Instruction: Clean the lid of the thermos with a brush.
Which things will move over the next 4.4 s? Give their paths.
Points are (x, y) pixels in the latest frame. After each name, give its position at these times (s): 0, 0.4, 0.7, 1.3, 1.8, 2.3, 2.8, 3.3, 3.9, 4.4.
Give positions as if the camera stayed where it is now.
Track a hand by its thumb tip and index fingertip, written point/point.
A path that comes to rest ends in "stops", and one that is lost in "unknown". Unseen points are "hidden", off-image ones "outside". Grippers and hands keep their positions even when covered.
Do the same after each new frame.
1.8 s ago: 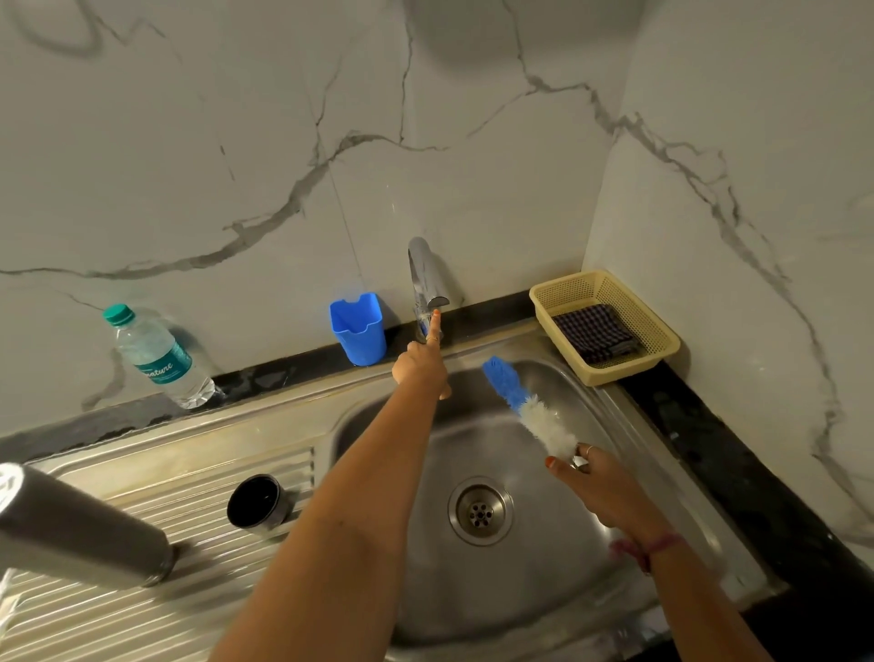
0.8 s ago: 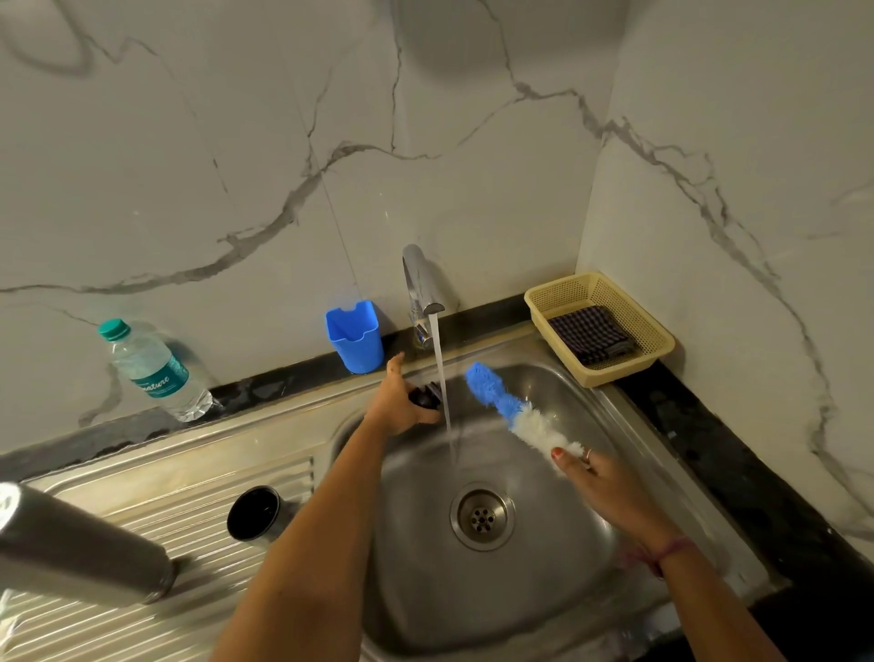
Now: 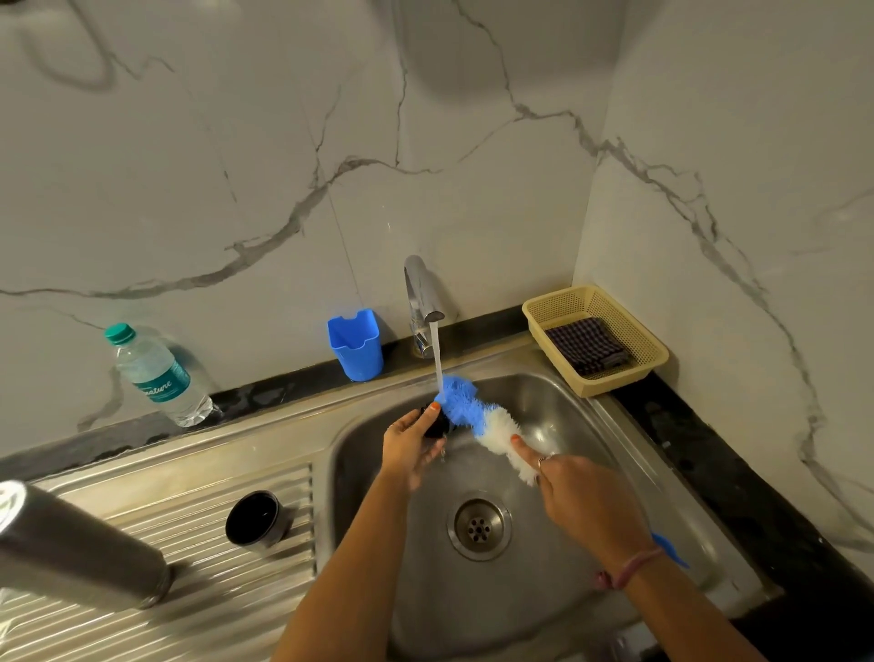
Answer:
blue and white bottle brush: (513, 446) (510, 438) (505, 444) (500, 431) (500, 423) (493, 422) (505, 407) (501, 416) (509, 438) (509, 443)
black thermos stopper lid: (436, 423) (451, 424) (441, 424) (442, 420) (441, 421) (435, 420) (450, 404) (439, 413) (441, 420) (443, 432)
left hand: (438, 411)/(430, 415) (454, 406)/(451, 415) (445, 404)/(434, 414) (450, 405)/(438, 410) (443, 401)/(439, 402) (439, 411)/(444, 407) (443, 403)/(454, 407) (435, 401)/(443, 407) (442, 403)/(448, 414) (444, 415)/(449, 419)
right hand: (540, 460)/(514, 414) (529, 448)/(505, 404) (526, 454)/(502, 413) (517, 435)/(498, 418) (514, 428)/(498, 406) (507, 427)/(500, 413) (517, 410)/(512, 393) (516, 427)/(499, 387) (535, 456)/(515, 408) (523, 458)/(514, 422)

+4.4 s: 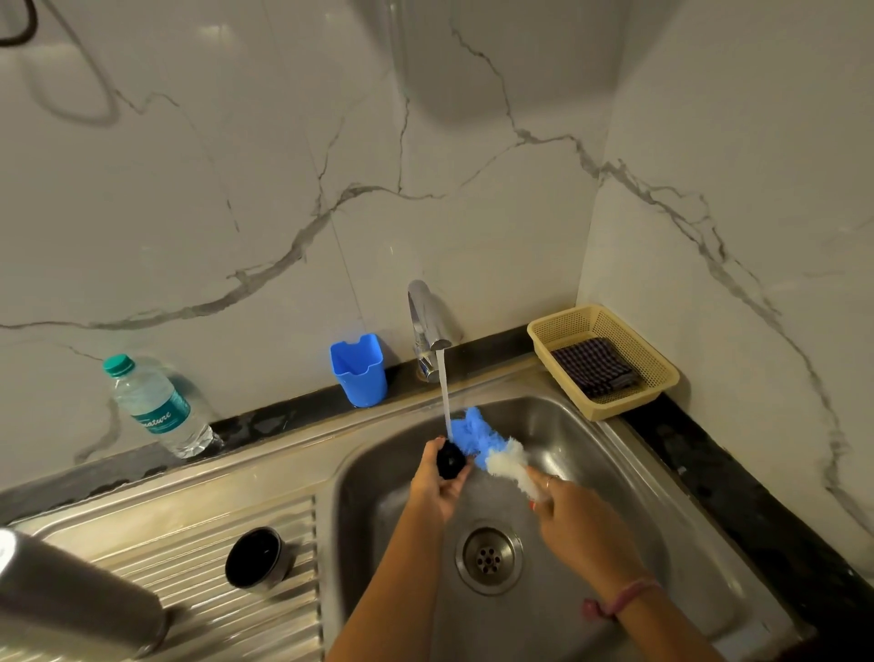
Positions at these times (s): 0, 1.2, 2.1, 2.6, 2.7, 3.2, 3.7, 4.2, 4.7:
blue and white bottle brush: (520, 474) (500, 467) (496, 472) (510, 471) (506, 470) (513, 466) (522, 467) (505, 467) (513, 473)
black thermos stopper lid: (451, 460) (454, 449) (451, 446) (452, 436) (448, 436) (445, 435) (444, 426) (448, 443) (453, 448)
left hand: (451, 442)/(456, 447) (453, 437)/(469, 431) (446, 439)/(463, 429) (441, 427)/(457, 429) (442, 427)/(458, 429) (437, 425)/(454, 428) (436, 422)/(451, 427) (440, 418)/(453, 422) (441, 426)/(458, 436)
right hand: (535, 489)/(524, 451) (517, 498)/(512, 450) (512, 506)/(509, 463) (521, 506)/(521, 464) (522, 503)/(522, 458) (535, 498)/(530, 443) (541, 495)/(540, 442) (535, 501)/(526, 439) (538, 515)/(531, 448)

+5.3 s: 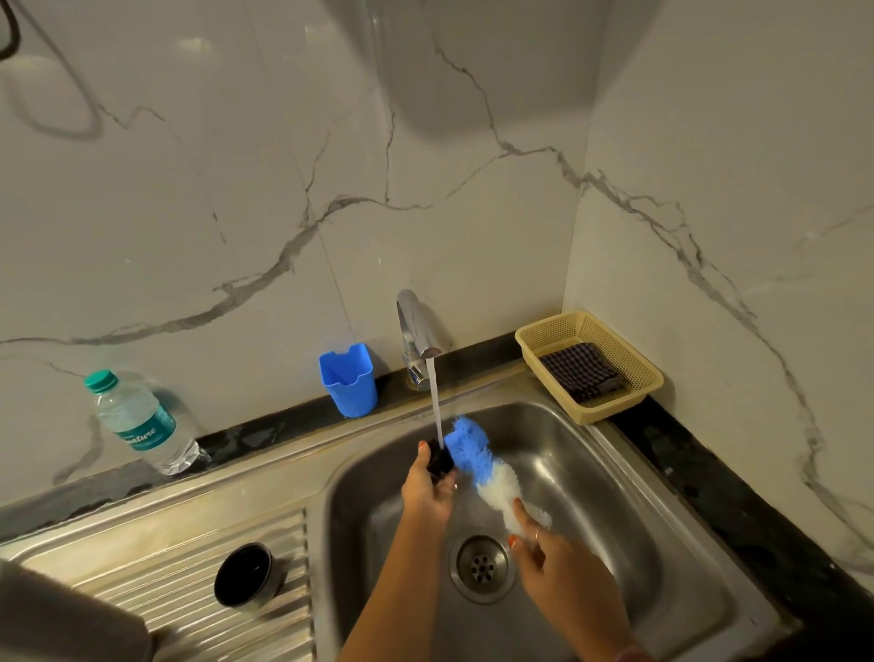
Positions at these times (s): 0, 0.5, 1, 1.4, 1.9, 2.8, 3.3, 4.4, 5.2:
blue and white bottle brush: (508, 498) (512, 495) (502, 469) (504, 464) (505, 461) (515, 453) (508, 451) (509, 442) (498, 448)
black thermos stopper lid: (438, 461) (448, 461) (452, 466) (445, 468) (446, 465) (451, 467) (456, 463) (440, 462) (452, 477)
left hand: (435, 445)/(444, 453) (445, 447)/(450, 453) (452, 459)/(449, 456) (443, 464)/(446, 458) (443, 463)/(438, 453) (447, 465)/(442, 451) (458, 462)/(443, 458) (448, 461)/(438, 452) (455, 473)/(458, 473)
right hand: (511, 525)/(516, 479) (516, 524)/(517, 474) (513, 494)/(498, 449) (524, 474)/(496, 443) (530, 473)/(495, 438) (526, 460)/(515, 442) (515, 461)/(507, 442) (517, 456)/(506, 429) (505, 463)/(493, 433)

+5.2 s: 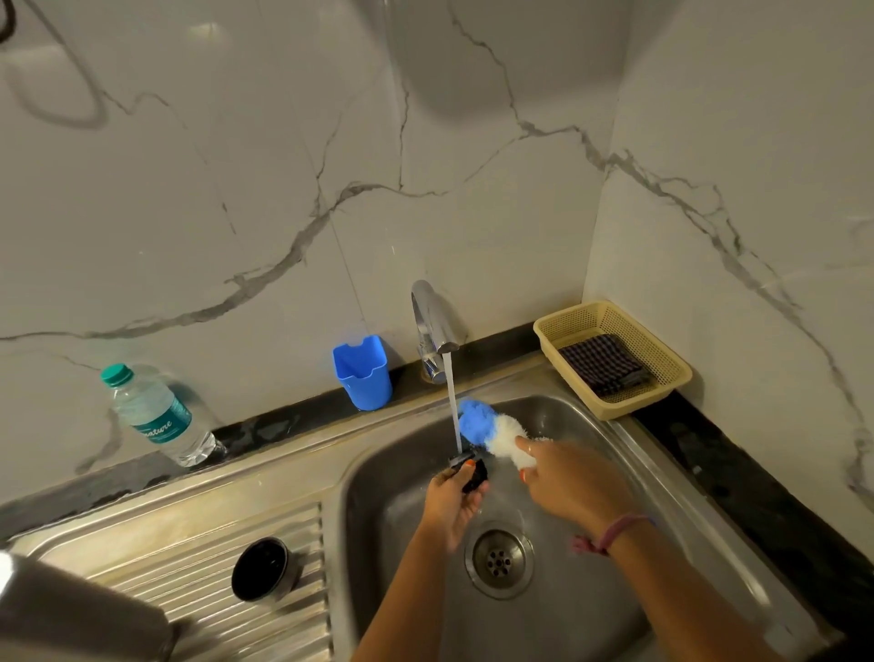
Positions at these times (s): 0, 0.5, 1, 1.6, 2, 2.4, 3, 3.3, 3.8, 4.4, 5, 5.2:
blue and white bottle brush: (518, 445) (522, 463) (499, 463) (510, 477) (524, 472) (564, 499) (562, 503) (566, 497) (560, 495) (560, 505) (558, 531) (549, 539)
black thermos stopper lid: (468, 472) (470, 469) (468, 475) (452, 474) (459, 467) (461, 464) (451, 458) (444, 429) (450, 425) (458, 482) (461, 570) (464, 573)
left hand: (472, 469)/(475, 468) (477, 474)/(471, 468) (482, 482)/(472, 477) (469, 472)/(460, 473) (460, 456)/(463, 465) (457, 443)/(469, 459) (463, 481)/(427, 405) (449, 456)/(416, 367) (456, 445)/(423, 360) (467, 497)/(433, 432) (487, 586)/(454, 535) (490, 589)/(452, 539)
right hand: (524, 461)/(512, 429) (538, 477)/(515, 450) (520, 473)/(497, 449) (537, 491)/(505, 452) (549, 495)/(518, 447) (571, 527)/(562, 475) (565, 538)/(560, 483) (569, 536)/(565, 481) (566, 531)/(560, 477) (566, 536)/(554, 486) (573, 572)/(554, 516) (566, 576)/(544, 519)

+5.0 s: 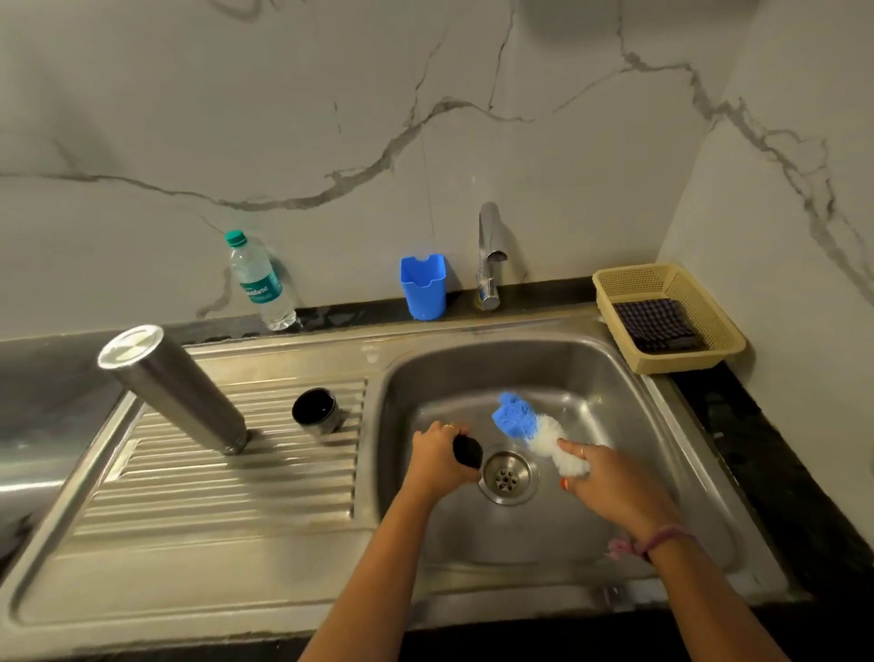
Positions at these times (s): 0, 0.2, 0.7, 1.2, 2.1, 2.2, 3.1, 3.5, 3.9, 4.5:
blue and white bottle brush: (559, 445) (548, 447) (504, 443) (457, 461) (448, 482) (450, 483) (510, 476) (562, 457) (584, 439) (586, 428)
black thermos stopper lid: (466, 452) (468, 454) (425, 460) (310, 468) (281, 486) stops
steel thermos cup cap with black lining: (317, 411) (317, 411) (317, 411) (317, 411) (317, 411) (317, 411) (339, 399) (429, 382) (476, 360) (489, 336)
left hand: (485, 473)/(468, 431) (487, 476)/(465, 433) (442, 482)/(428, 428) (335, 482)/(301, 457) (306, 484)/(269, 437) (308, 463)/(271, 422) (356, 416)/(329, 378) (440, 404)/(431, 349) (490, 371)/(492, 293) (504, 342)/(495, 277)
right hand: (562, 478)/(559, 433) (554, 478)/(548, 433) (505, 475)/(507, 432) (449, 491)/(460, 454) (435, 515)/(452, 473) (436, 516)/(454, 472) (498, 508)/(514, 468) (552, 488)/(566, 450) (578, 466)/(587, 432) (581, 452)/(589, 420)

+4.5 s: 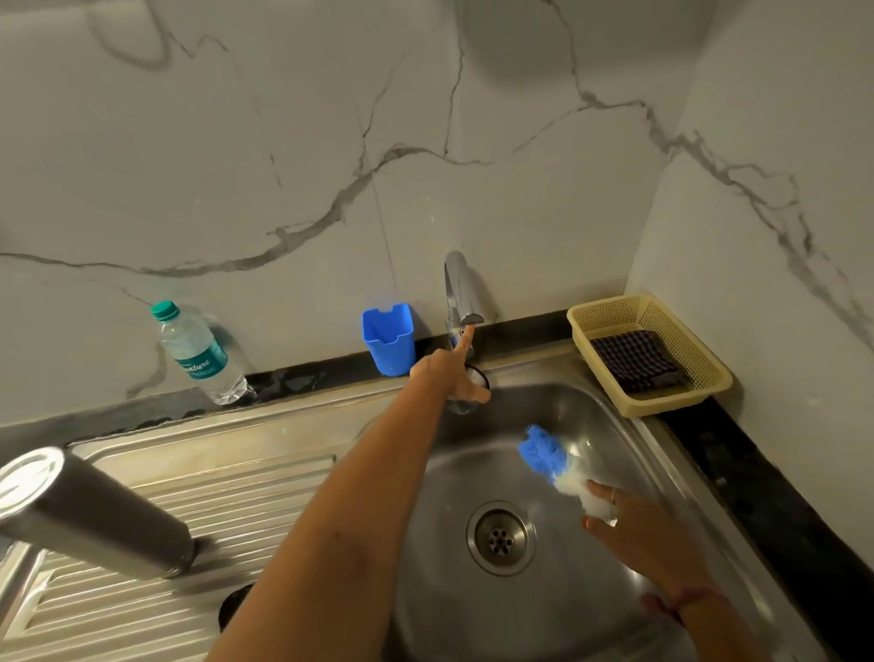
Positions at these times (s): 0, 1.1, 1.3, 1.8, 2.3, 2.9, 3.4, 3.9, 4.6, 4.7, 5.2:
blue and white bottle brush: (584, 487) (580, 493) (578, 491) (579, 493) (594, 464) (554, 439) (548, 434) (550, 433) (539, 443) (542, 445) (537, 451)
steel thermos cup cap with black lining: (468, 389) (473, 397) (473, 398) (473, 401) (468, 415) (457, 418) (481, 423) stops
left hand: (486, 396)/(469, 323) (486, 407)/(458, 344) (486, 412)/(457, 344) (485, 412)/(457, 346) (479, 443)/(453, 405) (445, 406)/(467, 411) (479, 398)/(487, 408) (485, 393)/(485, 414) (480, 394)/(485, 411) (477, 401)/(484, 413) (474, 394)/(490, 411)
right hand: (584, 517)/(587, 477) (581, 522)/(584, 481) (578, 517)/(580, 477) (577, 522)/(580, 481) (615, 471)/(607, 491) (583, 446)/(563, 429) (570, 449)/(545, 424) (617, 468)/(561, 433) (576, 457)/(533, 416) (574, 458)/(534, 417) (550, 468)/(536, 454)

